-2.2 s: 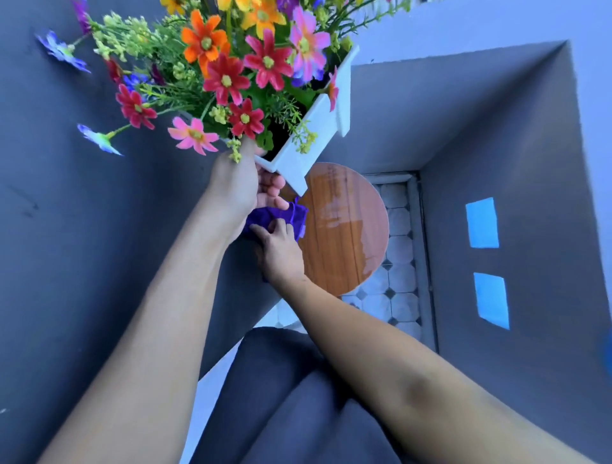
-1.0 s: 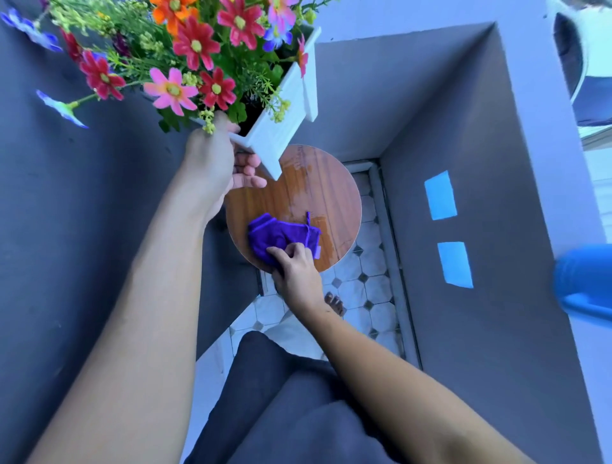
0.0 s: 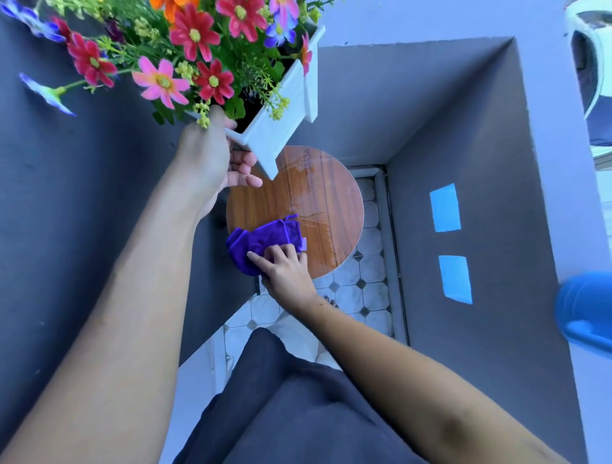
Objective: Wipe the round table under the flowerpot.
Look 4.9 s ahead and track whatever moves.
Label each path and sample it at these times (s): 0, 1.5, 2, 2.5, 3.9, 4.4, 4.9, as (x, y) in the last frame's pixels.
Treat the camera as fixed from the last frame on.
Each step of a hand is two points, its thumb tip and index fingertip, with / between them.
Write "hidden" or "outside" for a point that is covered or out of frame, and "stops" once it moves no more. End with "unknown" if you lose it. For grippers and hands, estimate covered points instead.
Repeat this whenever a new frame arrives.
white planter with colorful flowers: (228, 62) hidden hidden (219, 81) (219, 79) (219, 79) (225, 75)
purple rag: (266, 242) (287, 169) (290, 211) (292, 250) (330, 172) (260, 224) (334, 207)
right hand: (266, 274)/(253, 254) (266, 183)/(264, 162) unknown

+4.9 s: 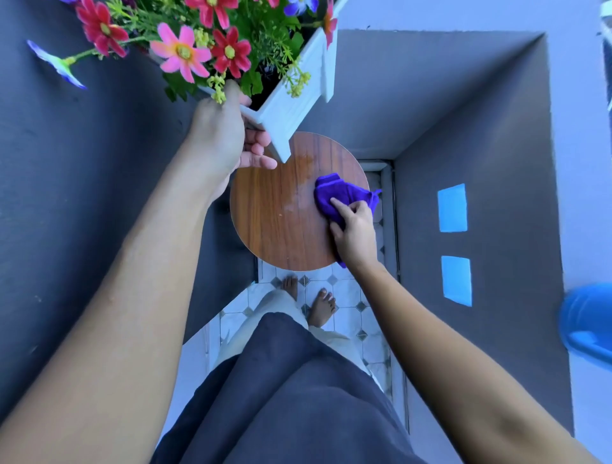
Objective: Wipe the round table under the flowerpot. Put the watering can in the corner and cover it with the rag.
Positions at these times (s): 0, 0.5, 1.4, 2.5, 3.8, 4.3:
white planter with colorful flowers: (244, 50) (290, 57) (289, 154) (289, 176) stops
purple rag: (342, 199) (319, 218) (345, 295) outside outside (472, 307)
blue watering can: (587, 322) (587, 322) (587, 322) (587, 322) (545, 324) (383, 266)
left hand: (238, 98)/(254, 118) (286, 119)/(301, 141) (305, 231)/(325, 238) (540, 365)/(530, 384) outside (398, 255)/(400, 269)
right hand: (331, 220)/(333, 195) (309, 249)/(302, 223) (360, 290)/(364, 275) outside outside (487, 303)/(488, 291)

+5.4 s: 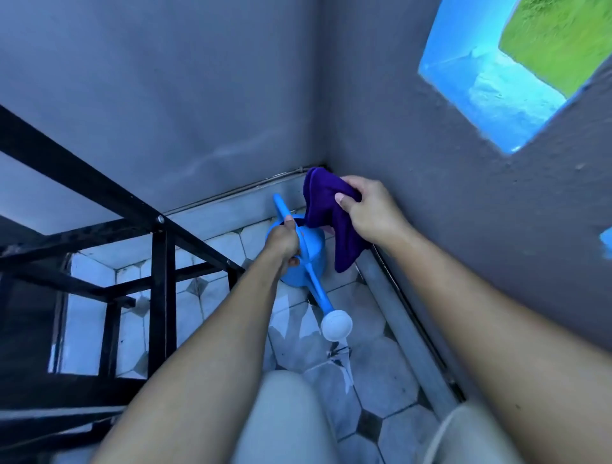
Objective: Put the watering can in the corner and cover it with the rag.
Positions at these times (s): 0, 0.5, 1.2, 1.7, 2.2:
purple rag: (333, 210) (312, 196) (289, 221) (287, 215) (290, 223)
left hand: (288, 214)/(301, 233) (285, 164)/(291, 169) (262, 206)/(274, 224) (274, 208)/(264, 214) (266, 210)/(247, 218)
right hand: (340, 196)/(330, 189) (314, 173)/(298, 163) (308, 221)/(303, 196) (306, 208)/(320, 200) (314, 210)/(319, 192)

